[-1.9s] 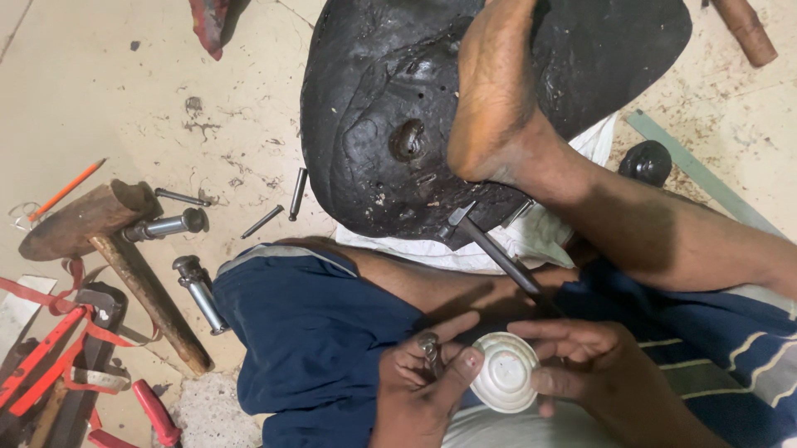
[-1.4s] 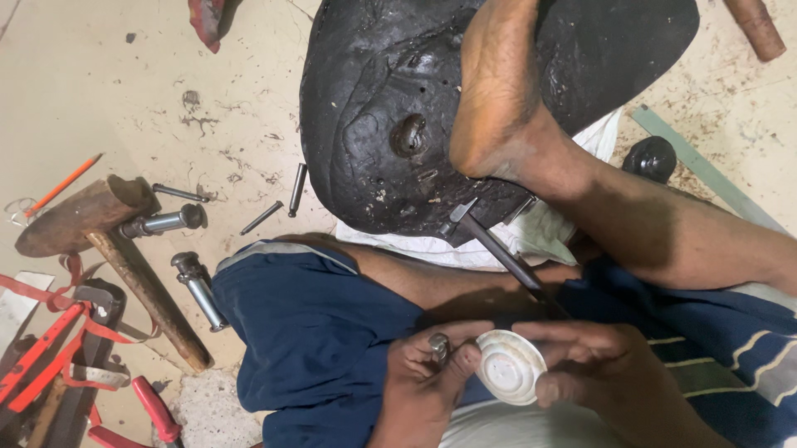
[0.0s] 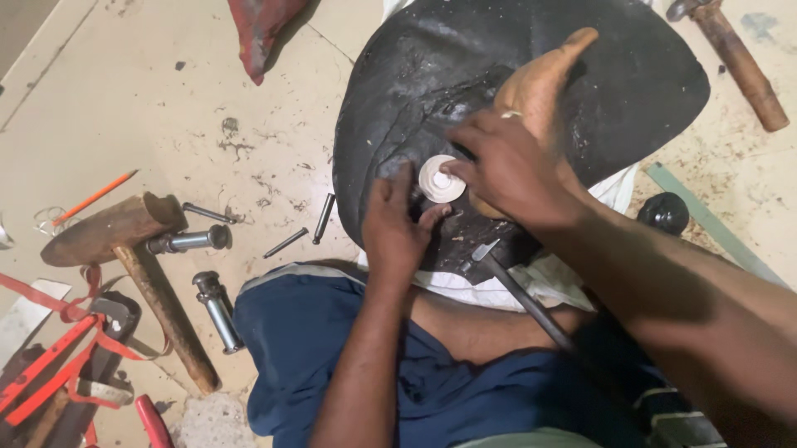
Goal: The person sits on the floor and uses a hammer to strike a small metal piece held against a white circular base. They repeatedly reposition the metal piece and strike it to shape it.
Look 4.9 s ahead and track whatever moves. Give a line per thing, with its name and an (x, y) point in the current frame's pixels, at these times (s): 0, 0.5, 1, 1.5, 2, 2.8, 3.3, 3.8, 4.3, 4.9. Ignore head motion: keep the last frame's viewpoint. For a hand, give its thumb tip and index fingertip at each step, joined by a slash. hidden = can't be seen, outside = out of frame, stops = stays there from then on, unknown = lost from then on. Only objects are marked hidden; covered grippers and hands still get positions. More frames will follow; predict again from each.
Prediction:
small dark-handled steel hammer: (519, 292) (503, 287) (532, 257) (538, 230) (535, 202) (551, 177) (510, 174) (506, 175) (520, 175) (485, 160)
steel punch with mushroomed head: hidden (422, 160) (433, 170) (444, 176) (448, 171) (444, 164) (448, 163) (447, 162) (441, 162) (440, 162)
left hand: (437, 203)/(410, 172) (430, 167)/(429, 154) (417, 174)/(440, 157) (424, 178)/(450, 164) (430, 177)/(444, 163) (431, 172)/(442, 155) (438, 173)/(443, 156) (442, 172)/(442, 156) (442, 172)/(435, 162) (444, 173)/(435, 167)
right hand: (450, 168)/(454, 139) (506, 316)/(506, 313) (529, 290)/(529, 251) (523, 265)/(545, 231) (521, 245)/(524, 221) (554, 233)/(553, 221) (553, 210)/(550, 199) (546, 223)/(539, 204) (536, 209)/(529, 178) (524, 193)/(504, 158)

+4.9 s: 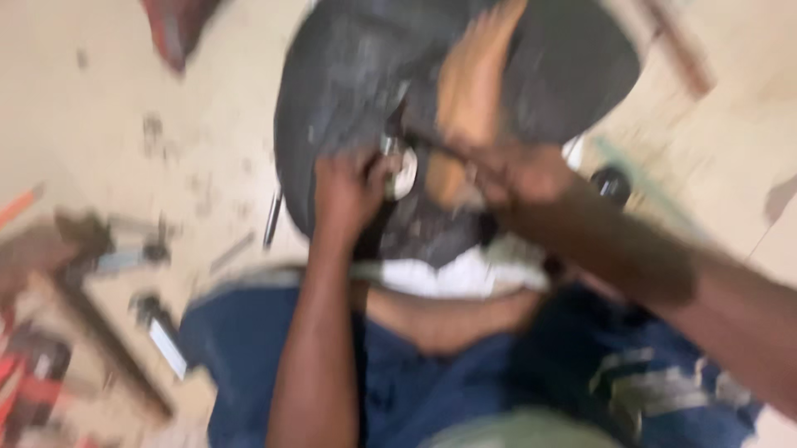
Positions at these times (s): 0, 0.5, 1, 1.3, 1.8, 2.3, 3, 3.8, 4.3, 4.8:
round silver stepped metal dish: (400, 171) (400, 171) (400, 171) (400, 171) (400, 171) (400, 171) (521, 409) (517, 445) (520, 447) (506, 423)
small dark-handled steel hammer: (433, 143) (412, 144) (411, 146) (401, 128) (437, 133) (469, 273) (485, 290) stops
steel punch with mushroomed head: (390, 148) (387, 147) (384, 153) (385, 149) (376, 154) (399, 251) (438, 413) outside outside (446, 437)
left hand: (396, 159)/(385, 154) (396, 150)/(380, 144) (396, 155)/(378, 148) (403, 153)/(387, 152) (392, 151)/(379, 153) (402, 194)/(395, 183) (485, 435)/(474, 376) outside/(482, 415) outside/(480, 410) outside/(478, 399)
right hand: (476, 175)/(452, 140) (472, 163)/(448, 112) (480, 205)/(442, 141) (471, 175)/(433, 113) (493, 186)/(469, 145) (502, 296)/(492, 276) (550, 418)/(534, 362) (551, 434)/(519, 383) (555, 440)/(523, 401) (540, 396)/(514, 385)

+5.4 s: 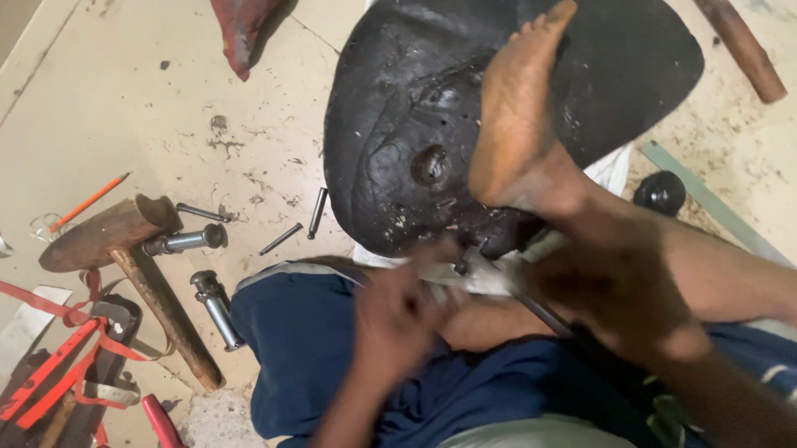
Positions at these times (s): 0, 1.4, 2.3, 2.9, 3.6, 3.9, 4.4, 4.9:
round silver stepped metal dish: (488, 274) (432, 172) stops
small dark-handled steel hammer: (529, 302) (529, 302) (510, 282) (504, 276) (536, 230) (506, 252) (538, 223) (532, 235)
steel punch with mushroomed head: hidden hidden (287, 234) (277, 212) stops
thin steel rod punch: (280, 239) (280, 239) hidden hidden (367, 162) (332, 197) (284, 246) hidden
dark ball-tipped steel punch: (202, 213) (202, 213) (202, 213) (202, 213) (202, 213) (202, 213) (202, 213) (188, 173)
left hand: (450, 298)/(438, 256) (426, 190)/(421, 169) (277, 181)/(273, 175) (294, 219)/(290, 215) (385, 170)/(379, 161) (267, 222)/(263, 217) (355, 208)/(354, 210) (180, 146)/(195, 169)
right hand: (536, 289)/(527, 271) (437, 134)/(441, 138) (526, 330)/(522, 294) (528, 311)/(522, 291) (545, 285)/(551, 247) (526, 300)/(520, 258) (537, 279)/(538, 252) (533, 270)/(537, 251)

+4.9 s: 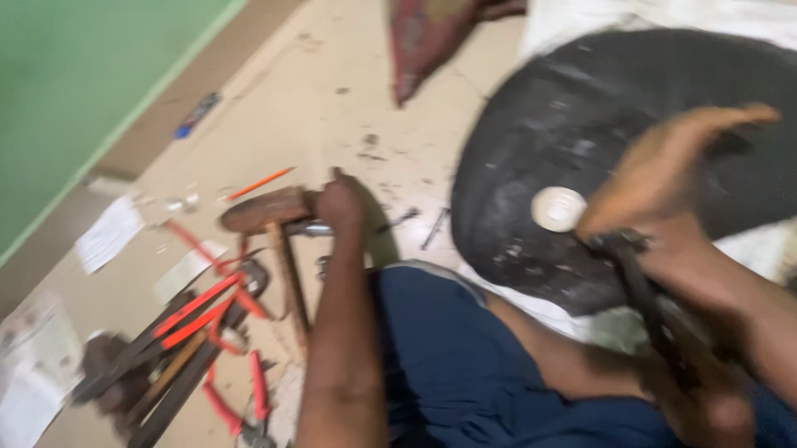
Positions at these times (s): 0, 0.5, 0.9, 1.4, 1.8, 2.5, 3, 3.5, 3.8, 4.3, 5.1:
small dark-handled steel hammer: (644, 296) (657, 253) (634, 244) (605, 233) (681, 251) (607, 237) (616, 232) (607, 230) (625, 221) (610, 228) (639, 245)
dark ball-tipped steel punch: (337, 175) (533, 193) (550, 193) (553, 196) (554, 198) (550, 203) (549, 201) (546, 203) (551, 199) stops
left hand: (340, 153)/(342, 174) (537, 197)/(532, 180) (541, 199)/(550, 186) (532, 200)/(556, 187) (535, 204)/(553, 189) (519, 209)/(541, 197) (516, 211)/(541, 195) (520, 213)/(535, 202) (520, 206)/(538, 194) (520, 217)/(536, 200) (543, 203)/(561, 192)
right hand: (639, 332)/(647, 314) (642, 300)/(658, 279) (643, 293)/(662, 256) (635, 306)/(639, 276) (650, 310)/(657, 293) (637, 305)/(639, 291) (643, 285)/(651, 255) (636, 288)/(640, 254) (652, 267)/(658, 236) (636, 290)/(647, 253) (645, 306)/(650, 298)

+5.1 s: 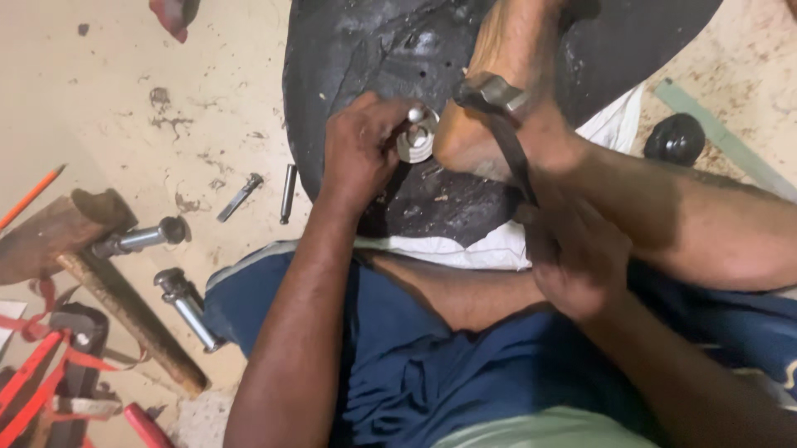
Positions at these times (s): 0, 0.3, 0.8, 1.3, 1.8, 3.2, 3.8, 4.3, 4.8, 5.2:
small dark-handled steel hammer: (512, 148) (474, 150) (475, 147) (477, 142) (475, 148) (538, 125) (469, 131) (463, 233) (465, 234) (483, 252)
dark ball-tipped steel punch: (415, 118) (419, 118) (416, 119) (414, 115) (412, 119) (412, 110) (409, 117) (402, 126) (395, 135) (393, 155)
left hand: (404, 125)/(418, 107) (400, 126)/(421, 101) (402, 140)/(409, 110) (392, 143)/(404, 111) (386, 142)/(400, 118) (392, 126)/(399, 110) (399, 133)/(395, 114) (389, 132)/(394, 94) (415, 140)/(382, 88) (401, 155)/(383, 151)
right hand: (529, 216)/(532, 207) (524, 226)/(526, 195) (514, 187)/(506, 147) (511, 186)/(505, 146) (511, 182)/(508, 139) (525, 183)/(534, 158) (515, 186)/(518, 149) (494, 278)/(480, 236) (491, 253)/(475, 216) (418, 125)/(408, 105)

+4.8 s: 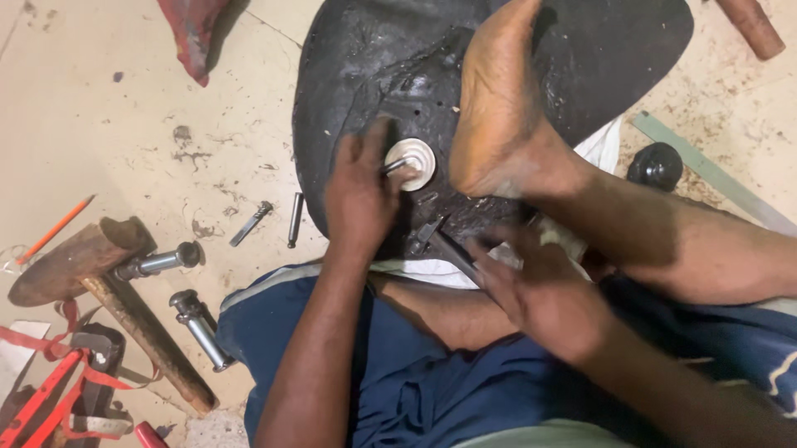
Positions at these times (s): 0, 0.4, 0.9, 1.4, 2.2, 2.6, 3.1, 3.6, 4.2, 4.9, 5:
small dark-handled steel hammer: (461, 256) (478, 274) (478, 274) (478, 274) (467, 267) (493, 239) (490, 186) (501, 185) (533, 178) (487, 168) (517, 173)
dark ball-tipped steel punch: (394, 165) (393, 183) (394, 184) (379, 178) (396, 178) (361, 136) (404, 151) (405, 151) (402, 148) stops
left hand: (412, 170)/(381, 124) (400, 183)/(383, 180) (405, 182)/(386, 176) (395, 179)/(382, 154) (391, 180)/(383, 157) (367, 143)/(352, 121) (390, 161)/(407, 140) (384, 166)/(407, 139) (387, 156)/(399, 144) (386, 151)/(396, 134) (382, 162)/(390, 146)
right hand: (484, 275)/(467, 240) (415, 156)/(406, 139) (425, 141)/(426, 135) (437, 144)/(439, 138) (486, 305)/(480, 272) (514, 286)/(511, 245) (504, 237)/(516, 195) (513, 241)/(527, 199) (518, 242)/(517, 209) (517, 219)/(528, 183) (524, 228)/(528, 181)

